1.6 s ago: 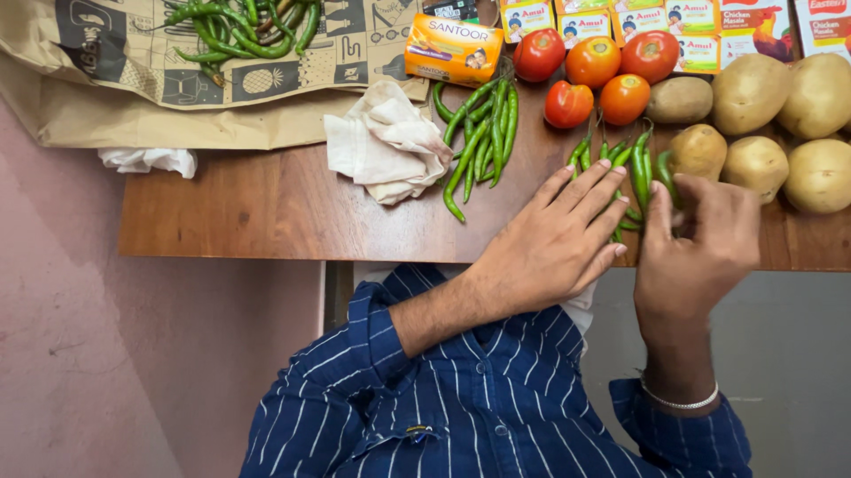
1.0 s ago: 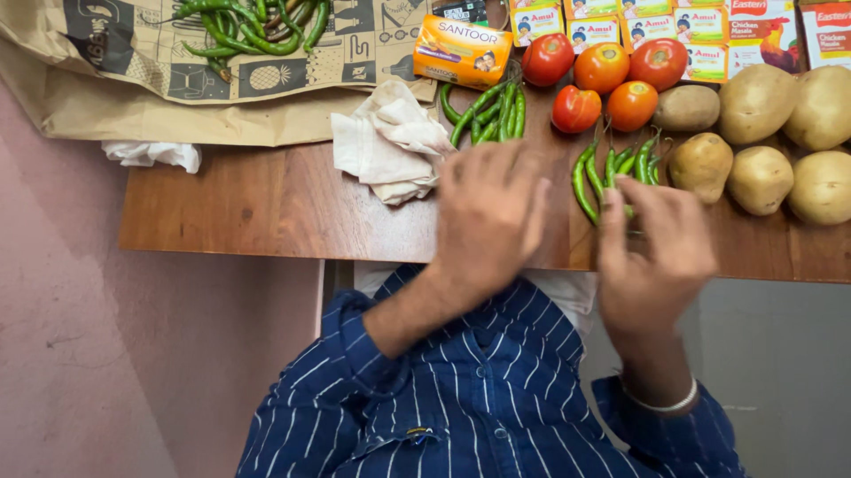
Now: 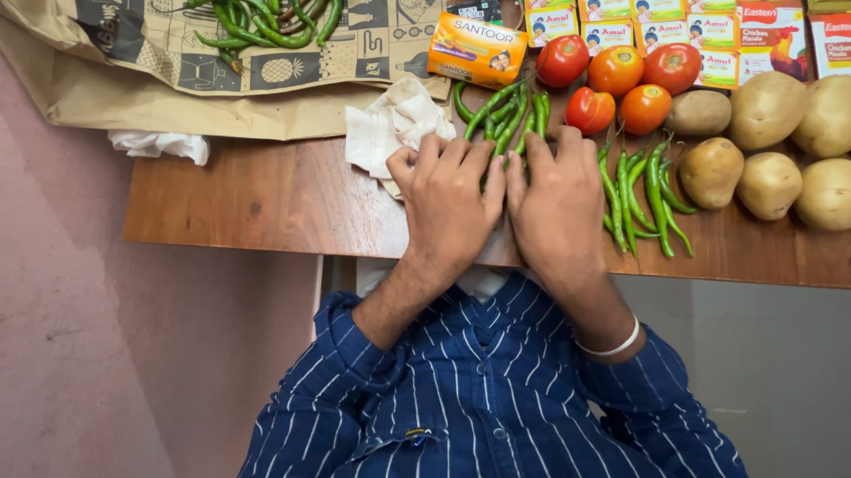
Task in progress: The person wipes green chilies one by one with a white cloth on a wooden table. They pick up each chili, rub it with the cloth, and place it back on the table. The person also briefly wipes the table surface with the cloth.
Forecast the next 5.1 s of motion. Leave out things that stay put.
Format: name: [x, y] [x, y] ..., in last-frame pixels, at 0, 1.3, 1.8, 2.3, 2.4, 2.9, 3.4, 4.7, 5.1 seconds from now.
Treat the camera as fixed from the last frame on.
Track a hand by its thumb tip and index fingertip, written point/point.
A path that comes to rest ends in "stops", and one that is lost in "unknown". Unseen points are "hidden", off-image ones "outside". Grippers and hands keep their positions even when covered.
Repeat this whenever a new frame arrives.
light green chili: hidden [553, 154] [555, 165] [558, 161] [559, 159] [563, 156] [575, 165] [615, 172] [612, 167]
small bunch of green chilies: [521, 130] [531, 165] [537, 170] [542, 171] [544, 170] [550, 164] [552, 156] [558, 150] [556, 146]
left hand: [500, 164]/[490, 144] [524, 183]/[513, 166] [527, 192]/[525, 167] [522, 176]/[521, 151] [524, 177]/[523, 150] [541, 170]/[541, 144] [576, 184]/[553, 182] [582, 213]/[576, 162] [577, 209]/[574, 157]
right hand: [512, 159]/[528, 135] [539, 198]/[551, 167] [539, 238]/[538, 203] [558, 214]/[562, 183] [560, 207]/[567, 177] [550, 217]/[567, 183] [576, 232]/[581, 214] [606, 224]/[617, 203] [601, 216]/[624, 188]

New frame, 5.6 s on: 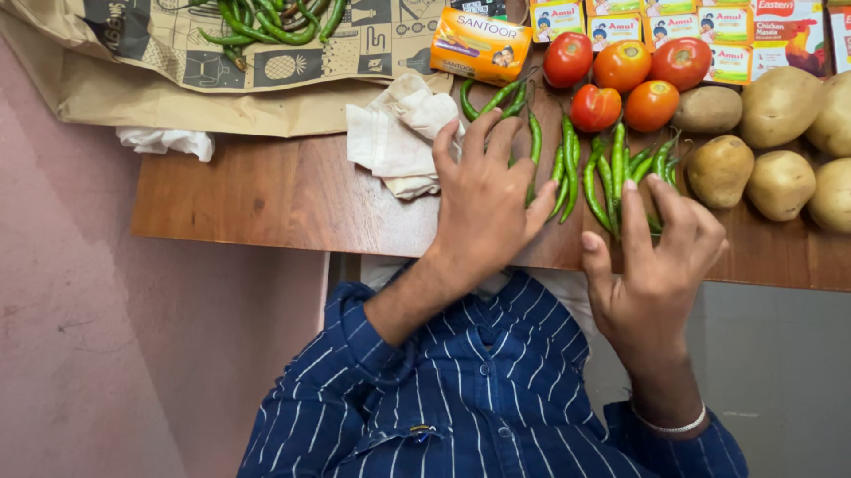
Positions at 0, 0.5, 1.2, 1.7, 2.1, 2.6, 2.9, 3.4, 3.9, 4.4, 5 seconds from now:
slender green chili: hidden hidden [511, 156] [599, 224] [672, 197] [662, 196] [660, 190] [660, 190] [660, 190] hidden hidden
thick green chili: hidden hidden hidden [497, 135] [497, 135] [497, 135] [506, 138] [533, 178] [673, 173] [654, 169] [650, 182]
long green chili: [497, 100] [497, 100] [497, 100] [497, 100] [497, 100] [497, 100] [497, 100] [497, 100] [497, 100] [497, 100] [495, 134]
left hand: [550, 188]/[527, 172] [531, 171]/[510, 156] [524, 182]/[504, 176] [598, 245]/[579, 244] [572, 207]/[560, 189] [500, 161]/[488, 134] [494, 165]/[486, 138] [521, 221]/[500, 215] [574, 227]/[560, 203] [500, 143]/[471, 140] [497, 157]/[472, 152]
right hand: [589, 240]/[627, 199] [596, 243]/[616, 214] [560, 259]/[578, 235] [573, 256]/[610, 251] [669, 227]/[690, 223] [643, 215]/[659, 211] [655, 228]/[664, 218] [639, 246]/[652, 223] [661, 210]/[700, 182] [657, 196]/[673, 189] [686, 217]/[690, 202]

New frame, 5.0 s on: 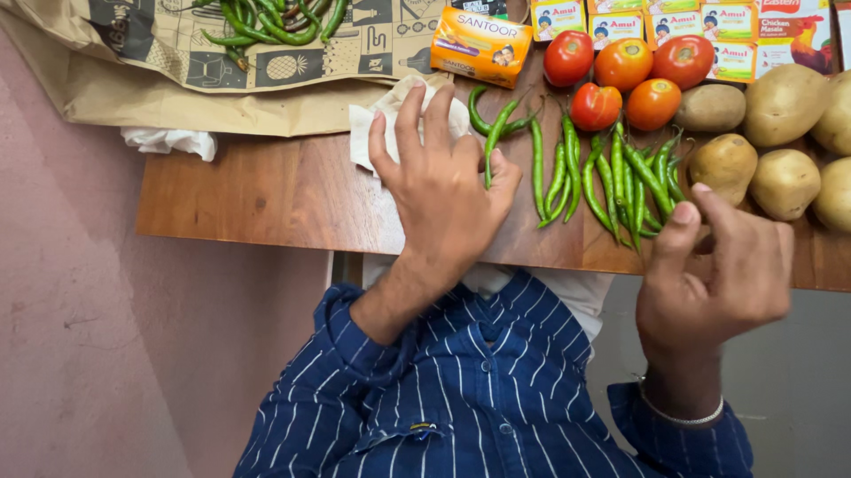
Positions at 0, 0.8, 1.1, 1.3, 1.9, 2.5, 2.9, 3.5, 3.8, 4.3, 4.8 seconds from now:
long green chili: [495, 134] [699, 176] [706, 186] [729, 180] [711, 186] [702, 175] [709, 191] stops
curled dark green chili: [479, 119] [479, 119] [482, 103] [484, 105] [530, 134] [550, 156] [564, 189] [533, 154] [533, 144] [537, 133] [536, 146]
left hand: [500, 158]/[474, 152] [553, 193]/[545, 173] [497, 159]/[504, 117] [497, 160]/[501, 135] [515, 152]/[516, 131] [548, 178]/[551, 141] [556, 196]/[566, 171] [519, 166]/[514, 120] [513, 174]/[512, 156] [515, 199]/[518, 157] [524, 192]/[526, 149]
right hand: [692, 218]/[695, 202] [697, 220]/[709, 198] [706, 232]/[717, 223] [723, 240]/[740, 231] [709, 230]/[721, 217] [708, 228]/[724, 205] [570, 232]/[583, 214] [538, 201]/[544, 176] [538, 178]/[543, 154] [540, 174]/[543, 148] [560, 213]/[563, 198]

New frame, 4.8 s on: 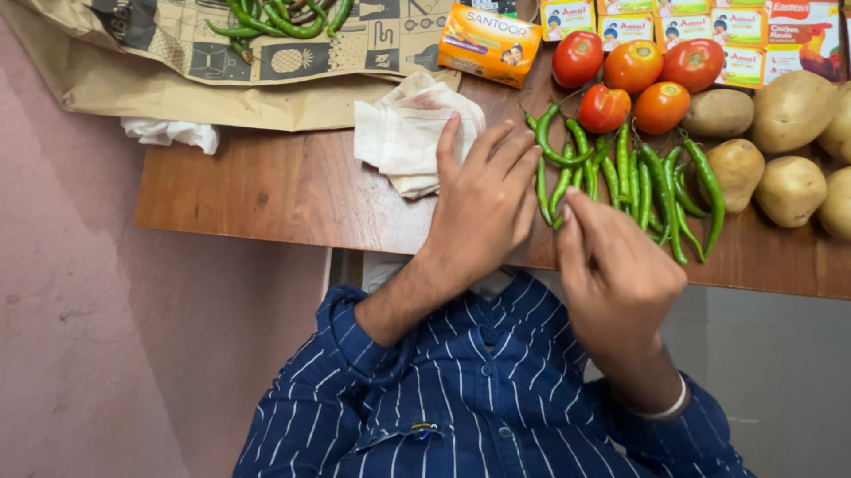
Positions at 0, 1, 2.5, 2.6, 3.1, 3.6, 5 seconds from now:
white cloth: [410, 134] [452, 208] [503, 189] [486, 162] [566, 154] [537, 177] [407, 236]
left hand: [531, 190]/[535, 147] [413, 176]/[455, 162] [480, 187]/[499, 158] [461, 169]/[482, 148] [487, 243]/[472, 155] [510, 237]/[508, 187] unknown
right hand: [569, 211]/[573, 195] [497, 196]/[518, 150] [567, 150]/[602, 111] [523, 179]/[591, 113] [587, 170]/[599, 119] [570, 161]/[578, 120] [447, 268]/[391, 235]

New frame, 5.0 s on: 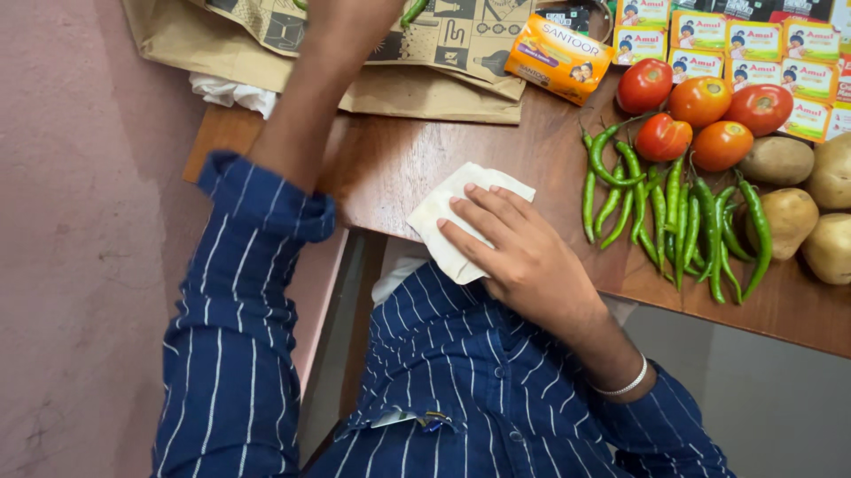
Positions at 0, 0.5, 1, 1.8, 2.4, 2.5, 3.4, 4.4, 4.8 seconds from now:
white cloth: [465, 219] [466, 220] [463, 211] [521, 196] [490, 216] [489, 214] [496, 216] [498, 221] [502, 214]
short green chili: hidden hidden outside [516, 141] [483, 160] [484, 159] hidden hidden hidden
right hand: [486, 262]/[443, 221] [486, 262]/[443, 219] [495, 250]/[469, 199] [561, 186]/[536, 156] [503, 201]/[489, 179] [504, 198]/[487, 181] [505, 193]/[489, 194] [514, 188]/[493, 186] [518, 186]/[496, 187]

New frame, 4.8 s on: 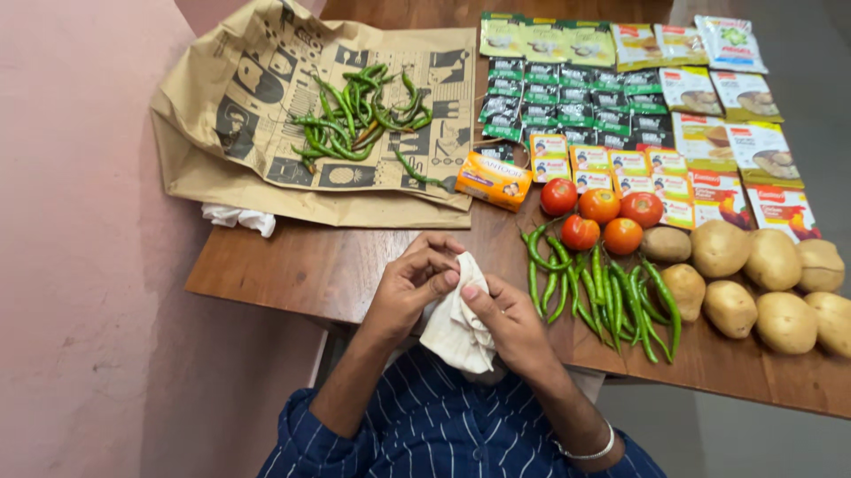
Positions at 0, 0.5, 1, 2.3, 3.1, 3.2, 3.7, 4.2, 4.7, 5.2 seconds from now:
short green chili: hidden hidden [439, 267] [401, 253] [424, 266] [427, 268] [442, 277] [445, 268] [439, 272] [436, 271]
left hand: [454, 279]/[456, 277] [448, 276]/[442, 281] [421, 252]/[426, 253] [380, 238]/[386, 224] [452, 286]/[450, 283] [450, 285]/[445, 285] [434, 269]/[428, 272] [445, 275]/[449, 264] [425, 260]/[423, 254] [414, 253]/[413, 248]
right hand: [471, 291]/[455, 294] [466, 293]/[451, 294] [455, 302]/[447, 300] [479, 282]/[463, 283] [468, 293]/[450, 294] [466, 293]/[450, 294] [458, 296]/[446, 301] [465, 295]/[450, 295] [458, 298]/[447, 301] [458, 296]/[448, 300]

